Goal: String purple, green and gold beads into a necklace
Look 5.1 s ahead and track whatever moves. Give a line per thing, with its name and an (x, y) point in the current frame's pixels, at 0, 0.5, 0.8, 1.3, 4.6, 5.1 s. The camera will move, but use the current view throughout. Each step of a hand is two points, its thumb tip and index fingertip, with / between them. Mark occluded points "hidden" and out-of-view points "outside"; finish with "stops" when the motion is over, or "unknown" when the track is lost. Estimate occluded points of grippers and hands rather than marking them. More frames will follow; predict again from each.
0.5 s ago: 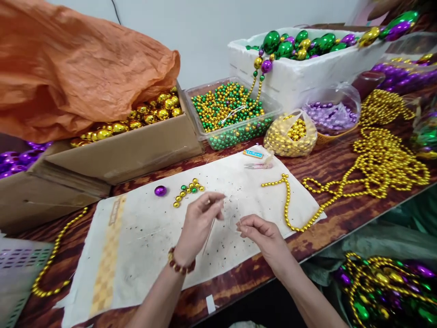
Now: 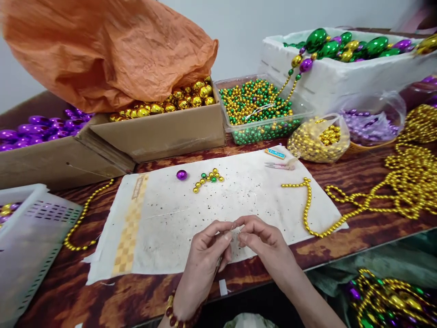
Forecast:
short gold bead strand: (81, 217) (81, 217) (81, 217) (81, 217) (122, 202) (126, 208)
left hand: (231, 234)/(236, 227) (229, 240)/(234, 230) (230, 240)/(236, 231) (229, 243)/(236, 233) (157, 218)/(159, 217) (202, 179)/(207, 176)

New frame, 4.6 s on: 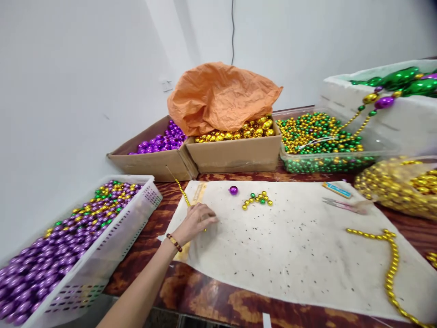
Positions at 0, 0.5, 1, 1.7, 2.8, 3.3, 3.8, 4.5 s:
long beading needle: hidden hidden (293, 244) (289, 254) (293, 228) hidden hidden hidden
white thread: hidden hidden (329, 302) (319, 309) hidden hidden hidden hidden
small green bead: (253, 195) (254, 192) (259, 196) (265, 210) hidden hidden hidden hidden
left hand: (217, 218)/(217, 218) (254, 195)/(259, 194) (260, 192)/(265, 191) (265, 205)/(273, 207) unknown

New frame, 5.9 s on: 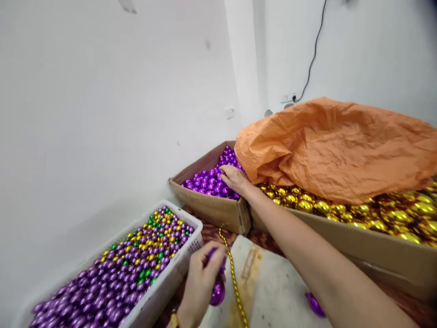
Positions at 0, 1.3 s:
handful of large purple beads: (217, 284) outside
left hand: (223, 250)/(229, 255) outside
right hand: (221, 175)/(217, 171) outside

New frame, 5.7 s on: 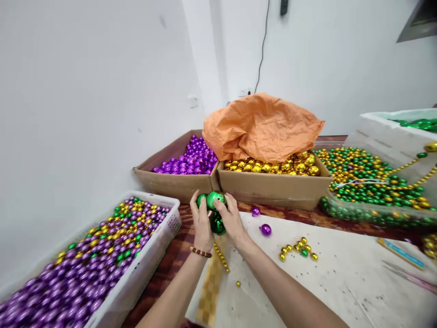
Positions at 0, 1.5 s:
handful of large green beads: (212, 208) (234, 216)
left hand: (203, 199)/(200, 192) (226, 231)/(216, 220)
right hand: (217, 201)/(216, 196) (266, 253)/(258, 237)

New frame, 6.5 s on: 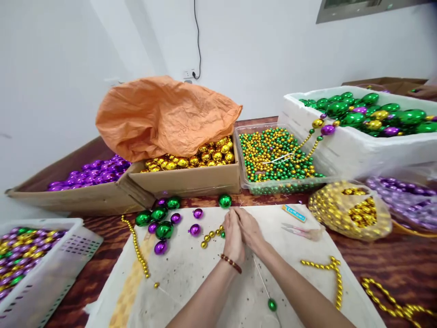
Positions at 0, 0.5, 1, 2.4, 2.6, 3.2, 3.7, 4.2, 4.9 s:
handful of small green and gold beads: (239, 228) (221, 231) (216, 232) (228, 236) stops
handful of small purple beads: hidden hidden hidden hidden hidden hidden outside outside (99, 304)
right hand: (235, 215)/(230, 211) (220, 223)/(218, 221) (222, 227)/(214, 220) (195, 260)/(189, 247) (167, 286)/(159, 274) (192, 308)/(182, 290) (186, 326)/(177, 308) (193, 326)/(188, 307) (199, 325)/(184, 316)

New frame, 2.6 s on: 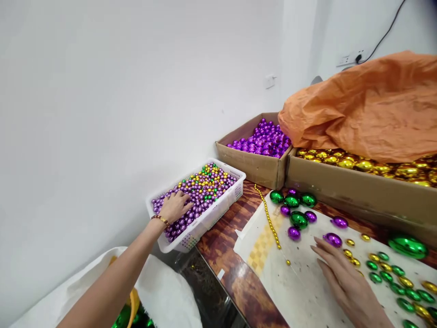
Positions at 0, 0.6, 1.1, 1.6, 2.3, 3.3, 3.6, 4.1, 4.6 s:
handful of small purple beads: hidden hidden (191, 200) (189, 195) (282, 234) (406, 295) (421, 320) stops
left hand: (194, 203)/(191, 201) (196, 201)/(195, 200) (195, 200)/(197, 200) (198, 194)/(195, 196) (295, 232)/(290, 234) (423, 308)/(406, 285) (404, 291)/(390, 267) (386, 323)/(386, 315) (369, 295)/(369, 283)
right hand: (322, 266)/(312, 248) (339, 310)/(327, 282) (339, 322)/(327, 294) outside/(336, 304) outside/(350, 315) outside outside unknown

